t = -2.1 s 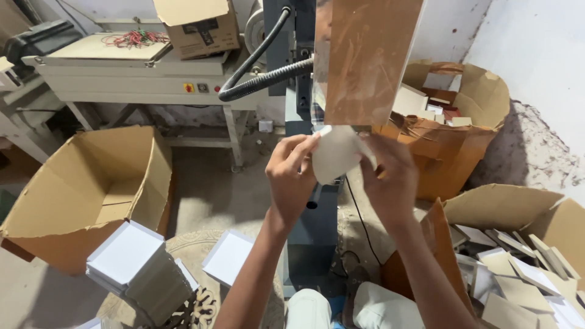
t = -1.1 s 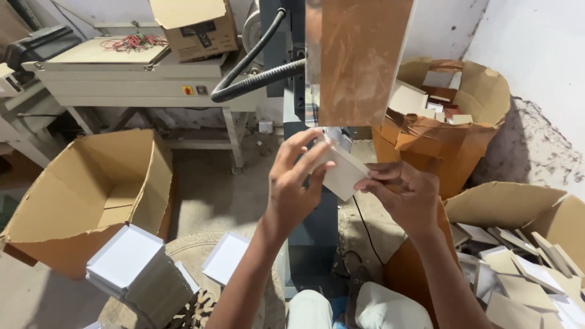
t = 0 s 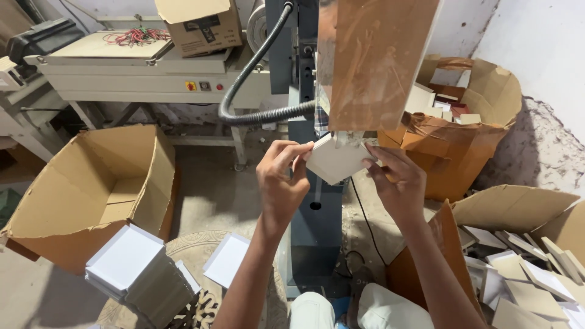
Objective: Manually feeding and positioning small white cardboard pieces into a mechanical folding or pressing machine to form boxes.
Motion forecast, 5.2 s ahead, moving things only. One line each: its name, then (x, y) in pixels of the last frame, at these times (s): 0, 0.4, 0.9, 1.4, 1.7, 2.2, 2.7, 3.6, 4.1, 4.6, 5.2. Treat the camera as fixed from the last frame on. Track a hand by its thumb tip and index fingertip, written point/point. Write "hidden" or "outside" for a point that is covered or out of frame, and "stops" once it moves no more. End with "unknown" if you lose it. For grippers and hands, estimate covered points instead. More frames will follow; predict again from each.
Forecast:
small white cardboard box piece: (337, 158) (384, 189) (564, 282) hidden hidden hidden hidden hidden hidden hidden hidden
small white cardboard box piece: (228, 260) (228, 260) (231, 257) (342, 191) (334, 151) (344, 150) (337, 152) (340, 150) (340, 158) (336, 156) (338, 164)
left hand: (304, 156)/(310, 142) (320, 194)/(324, 177) (245, 275)/(244, 274) (312, 187)/(313, 170) (311, 147)/(319, 131) (324, 155)/(342, 141) (310, 150)/(319, 134) (317, 143)/(322, 129) (317, 147)/(322, 135) (313, 149)/(317, 136) (313, 148)/(312, 142)
right hand: (365, 162)/(367, 145) (437, 214)/(442, 207) outside/(521, 326) (361, 200)/(372, 170) (356, 155)/(359, 131) (362, 162)/(364, 145) (366, 155)/(363, 139) (363, 153)/(362, 137) (362, 156)/(364, 139) (359, 153)/(359, 134) (372, 165)/(373, 152)

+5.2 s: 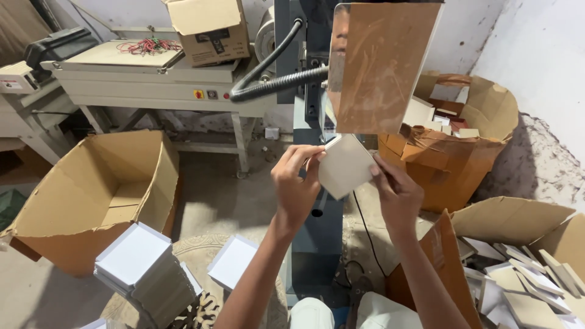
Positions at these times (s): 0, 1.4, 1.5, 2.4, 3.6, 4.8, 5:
small white cardboard box piece: (233, 262) (344, 215) (351, 189) (348, 155) (346, 157) stops
left hand: (322, 152)/(321, 146) (324, 211)/(321, 205) (326, 190)/(324, 178) (330, 158)/(342, 142) (323, 152)/(329, 140) stops
right hand: (375, 170)/(377, 159) (364, 227)/(365, 200) (366, 204)/(373, 179) (369, 165)/(369, 147) (366, 157)/(375, 137) (359, 163)/(363, 144) (360, 165)/(367, 146)

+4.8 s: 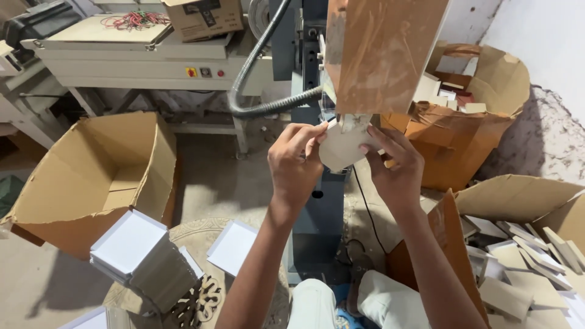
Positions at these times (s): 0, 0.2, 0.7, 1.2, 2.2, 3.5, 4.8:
small white cardboard box piece: (346, 143) (345, 143) (498, 238) hidden hidden hidden hidden
small white cardboard box piece: (232, 247) (232, 247) (232, 247) (239, 251) (358, 141) (386, 146) (363, 148)
left hand: (318, 135)/(325, 122) (320, 135)/(324, 122) (279, 230)/(276, 224) (263, 263)/(259, 260) (319, 144)/(335, 120) (347, 151)/(361, 140) (331, 138)/(333, 124)
right hand: (364, 147)/(368, 126) (364, 149)/(372, 128) (526, 272)/(520, 268) (440, 306)/(437, 285) (373, 142)/(375, 124) (380, 158)/(389, 133) (375, 150)/(378, 130)

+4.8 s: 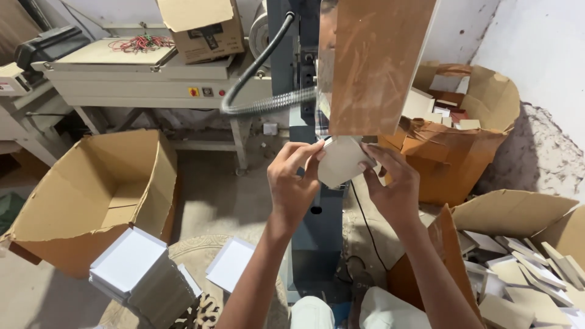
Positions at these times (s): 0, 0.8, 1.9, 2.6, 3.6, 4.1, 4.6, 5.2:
small white cardboard box piece: (343, 162) (552, 286) hidden hidden hidden hidden hidden hidden
small white cardboard box piece: (230, 263) (237, 262) (340, 162) (343, 161) (354, 164) (338, 165) (337, 161) (342, 163)
left hand: (320, 152)/(321, 139) (265, 271)/(257, 265) (314, 158)/(318, 143) (328, 166)/(340, 157) (332, 167)/(340, 158) (314, 155)/(318, 144) stops
right hand: (362, 164)/(365, 145) (501, 317)/(507, 310) (360, 163)/(369, 141) (364, 171)/(366, 154) (365, 171)/(372, 149) (356, 166)/(362, 146) (362, 161)/(370, 138) (364, 167)/(370, 149)

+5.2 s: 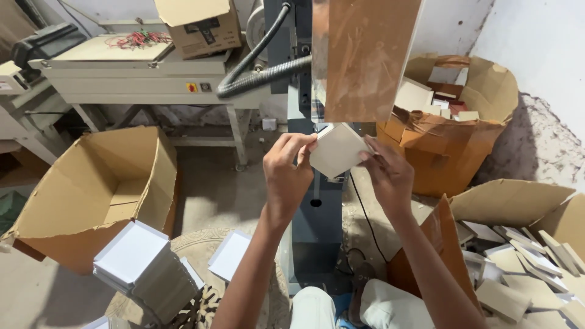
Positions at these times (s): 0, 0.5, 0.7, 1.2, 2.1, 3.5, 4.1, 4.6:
small white cardboard box piece: (337, 150) (533, 261) hidden hidden hidden hidden hidden hidden
small white cardboard box piece: (230, 255) (236, 252) (235, 254) (333, 242) (335, 145) (337, 144) (334, 147) (339, 146)
left hand: (310, 145)/(313, 136) (272, 251)/(266, 247) (254, 269)/(249, 271) (302, 238)/(300, 234) (311, 144)/(319, 129) (312, 139)/(318, 124) (310, 143)/(316, 127) (312, 145)/(317, 130)
right hand: (360, 156)/(365, 138) (533, 300)/(540, 297) (517, 323)/(519, 314) (354, 250)/(359, 218) (359, 144)/(362, 132) (360, 144)/(367, 120) (356, 148)/(358, 130) (364, 146)/(377, 127)

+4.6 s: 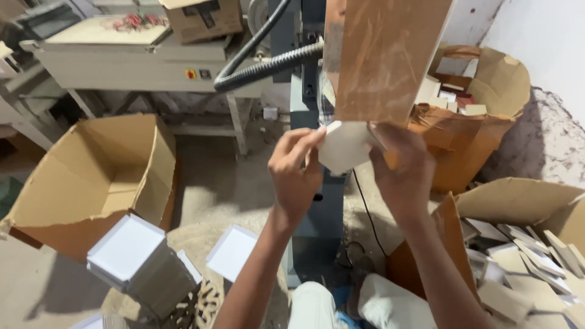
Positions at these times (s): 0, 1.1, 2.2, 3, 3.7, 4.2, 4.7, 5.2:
small white cardboard box piece: (345, 146) (523, 228) hidden hidden hidden hidden hidden hidden
small white cardboard box piece: (232, 252) (232, 252) (351, 146) (359, 146) (349, 144) stops
left hand: (314, 143)/(321, 128) (274, 237)/(269, 231) (324, 136)/(326, 119) (354, 149)/(360, 139) (323, 135)/(329, 123) (327, 134)/(332, 120) (328, 134)/(333, 124) (322, 136)/(328, 123)
right hand: (371, 146)/(386, 126) (554, 254)/(541, 263) (369, 149)/(381, 122) (376, 163)/(373, 140) (371, 142)/(374, 125) (372, 145)/(373, 123) (369, 147)/(373, 132) (374, 143)/(375, 129)

